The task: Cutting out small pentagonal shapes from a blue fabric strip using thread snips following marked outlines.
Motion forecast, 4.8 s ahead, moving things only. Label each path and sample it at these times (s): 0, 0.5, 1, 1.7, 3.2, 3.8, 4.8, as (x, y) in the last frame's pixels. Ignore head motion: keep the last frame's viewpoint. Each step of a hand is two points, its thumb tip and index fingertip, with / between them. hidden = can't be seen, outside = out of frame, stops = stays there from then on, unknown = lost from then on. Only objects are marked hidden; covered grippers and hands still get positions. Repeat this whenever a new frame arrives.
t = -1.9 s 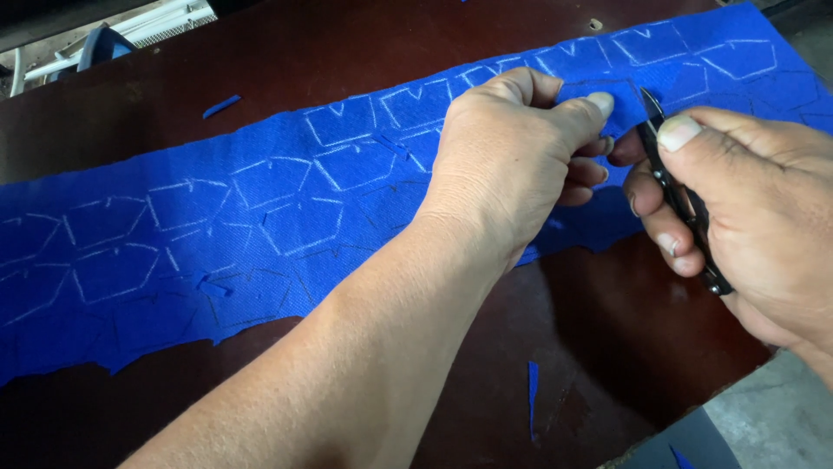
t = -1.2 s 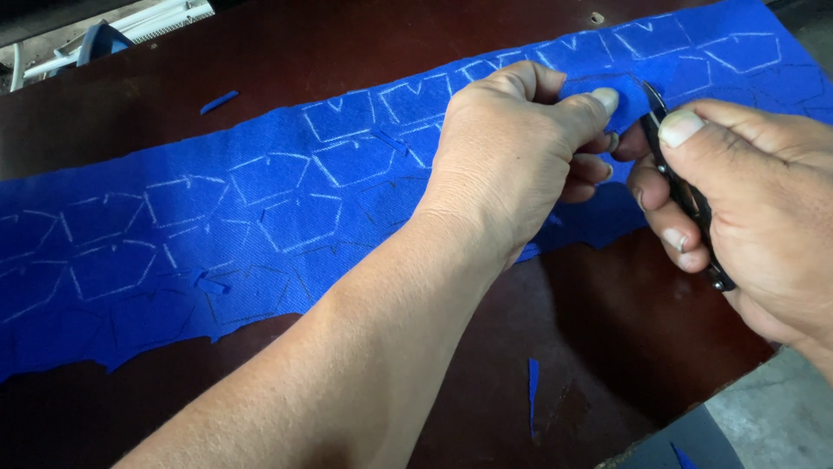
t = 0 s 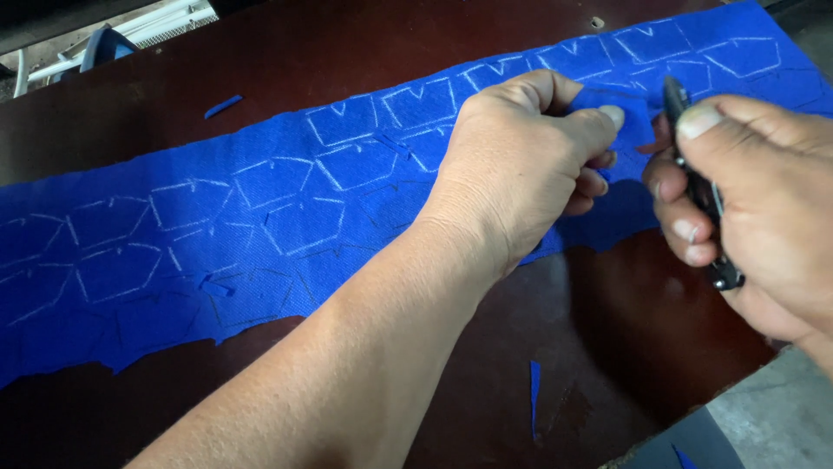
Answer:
black thread snips: (700, 189) (719, 164) (683, 193) stops
small blue fabric pentagon: (627, 120) (631, 119) (603, 92) (613, 95) (622, 105) stops
left hand: (618, 110)/(597, 131) (634, 134)/(619, 148) (597, 85)/(579, 119) (614, 93)/(589, 120) (636, 112)/(609, 143) (632, 109)/(608, 142) (639, 121)/(606, 143)
right hand: (683, 115)/(658, 151) (658, 143)/(681, 138) (675, 119)/(620, 156) (661, 118)/(624, 164) (659, 118)/(654, 184) (659, 117)/(658, 185) (659, 119)/(655, 175)

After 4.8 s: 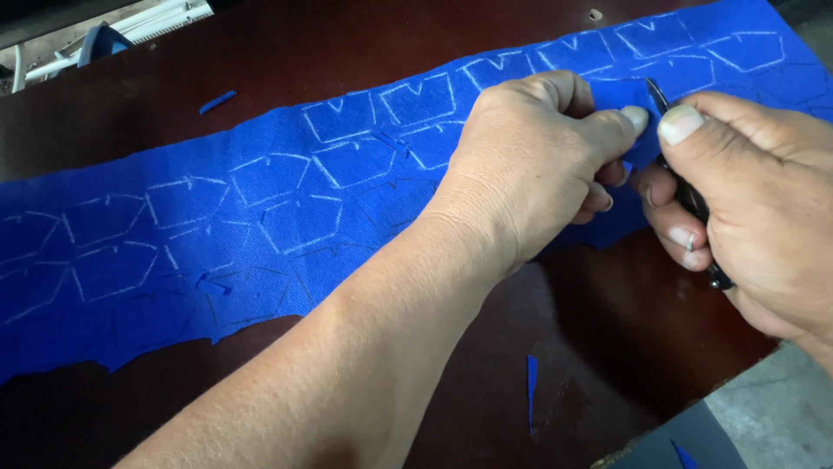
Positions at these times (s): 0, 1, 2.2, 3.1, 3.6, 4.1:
black thread snips: (689, 193) (697, 181) (700, 181) (670, 187) (610, 103) (598, 97)
small blue fabric pentagon: (627, 102) (635, 121) (635, 127) (511, 61) (375, 119) (131, 355)
left hand: (642, 117)/(608, 139) (623, 95)/(607, 134) (626, 98)/(598, 146) (514, 84)/(497, 100) (388, 130)/(408, 142) (116, 297)/(137, 347)
right hand: (662, 114)/(657, 171) (688, 104)/(657, 159) (688, 104)/(679, 151) (671, 111)/(615, 140) (609, 124)/(604, 114) (578, 119)/(589, 96)

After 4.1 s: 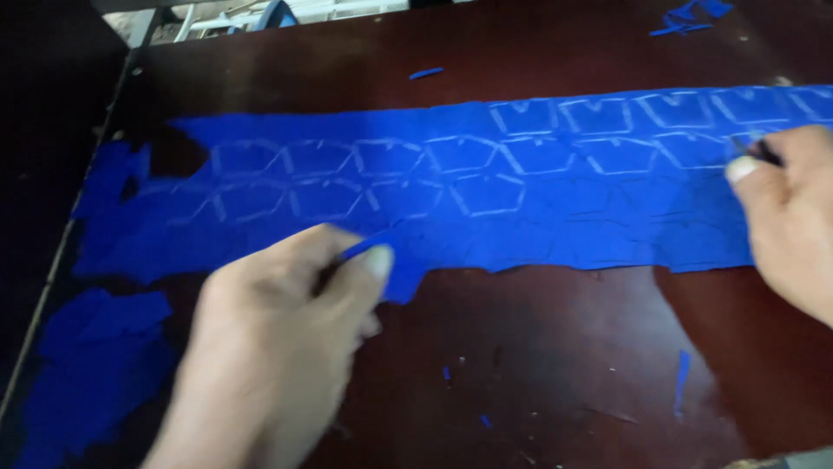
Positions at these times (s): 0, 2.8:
black thread snips: (761, 152) (746, 167)
long blue fabric strip with marked outlines: (521, 189) (501, 181)
left hand: (394, 212)/(397, 255) (310, 260)/(237, 172)
right hand: (736, 168)/(748, 150) (709, 193)/(728, 148)

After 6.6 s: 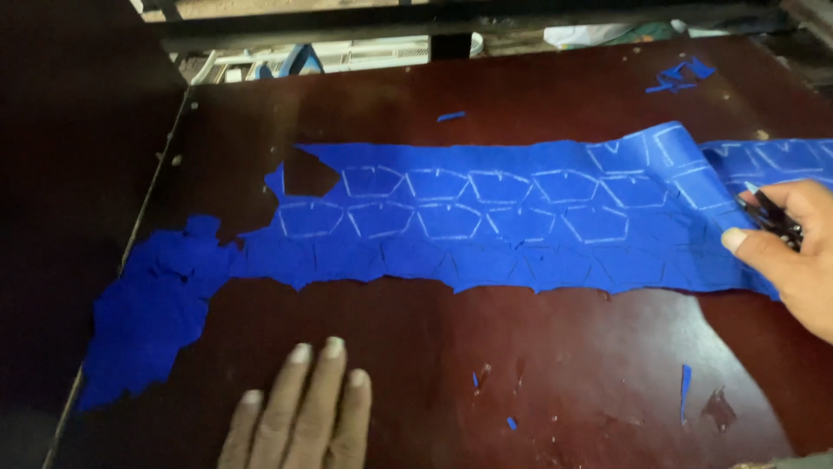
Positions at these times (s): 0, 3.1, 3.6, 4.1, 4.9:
black thread snips: (773, 219) hidden hidden hidden outside
long blue fabric strip with marked outlines: (599, 219) hidden hidden (613, 184) (709, 189)
pile of cut blue fabric pieces: (150, 313) outside outside (259, 439) (528, 393)
left hand: (345, 396)/(359, 372) (223, 348)/(169, 380) (217, 386)/(197, 413) (299, 451)/(247, 414) (767, 257)/(685, 199)

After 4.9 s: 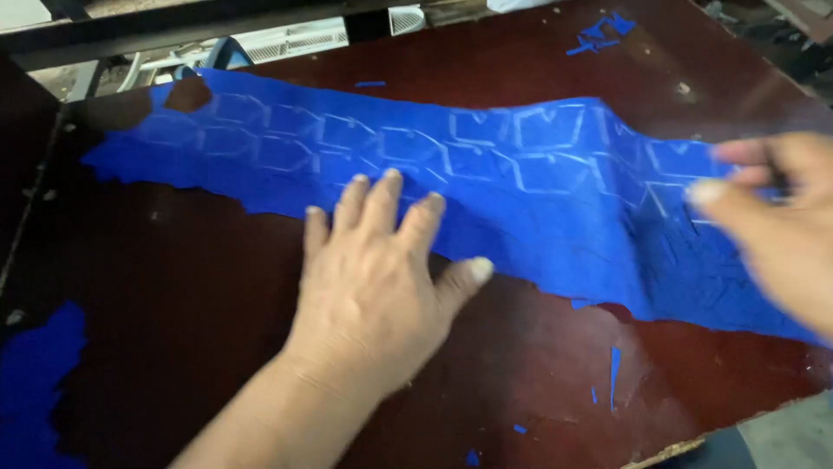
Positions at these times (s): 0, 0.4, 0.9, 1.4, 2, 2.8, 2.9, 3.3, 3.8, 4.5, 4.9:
black thread snips: (773, 169) (813, 187) outside outside outside outside outside outside outside outside outside
long blue fabric strip with marked outlines: (495, 189) (439, 186) (438, 189) (467, 191) (497, 197) (483, 206) (499, 205) (597, 198) (601, 185) (552, 191) (550, 189)
left hand: (484, 266)/(430, 198) (591, 281)/(550, 192) (770, 345)/(708, 332) outside outside/(828, 257) outside outside/(825, 271) (798, 268)/(768, 281) (786, 264)/(772, 276) outside/(827, 273) outside/(797, 261)
right hand: (697, 189)/(714, 157) (762, 199)/(776, 183) (795, 225)/(812, 208) outside outside outside outside outside outside outside outside

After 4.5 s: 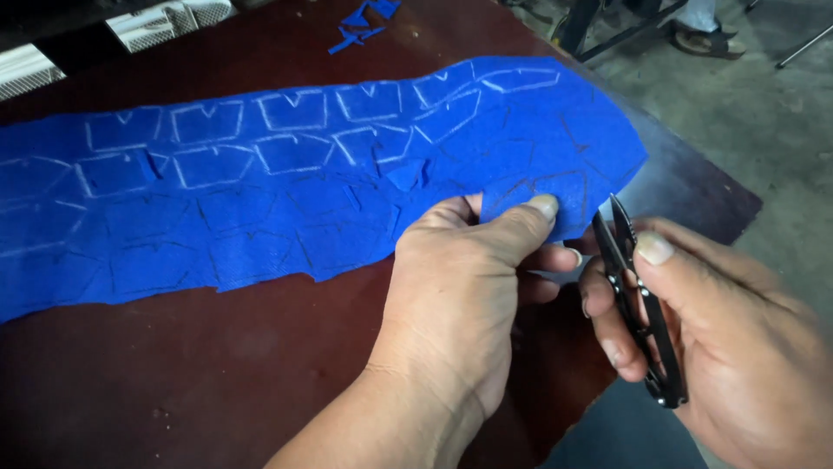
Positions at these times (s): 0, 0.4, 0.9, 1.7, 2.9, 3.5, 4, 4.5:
black thread snips: (640, 302) (645, 308) (641, 308) (642, 281) (651, 249) (648, 248) (652, 236) (649, 233)
left hand: (552, 199)/(523, 214) (554, 202)/(515, 203) (549, 189)/(537, 204) (560, 196)/(537, 213) (557, 199)/(554, 213) (560, 203)/(555, 219) (559, 207)/(532, 192) (551, 227)/(550, 222)
right hand: (642, 241)/(591, 279) (645, 240)/(589, 278) (646, 249)/(587, 269) (644, 222)/(611, 271) (645, 192)/(650, 254) (634, 190)/(629, 244) (636, 174)/(639, 219) (622, 178)/(628, 225)

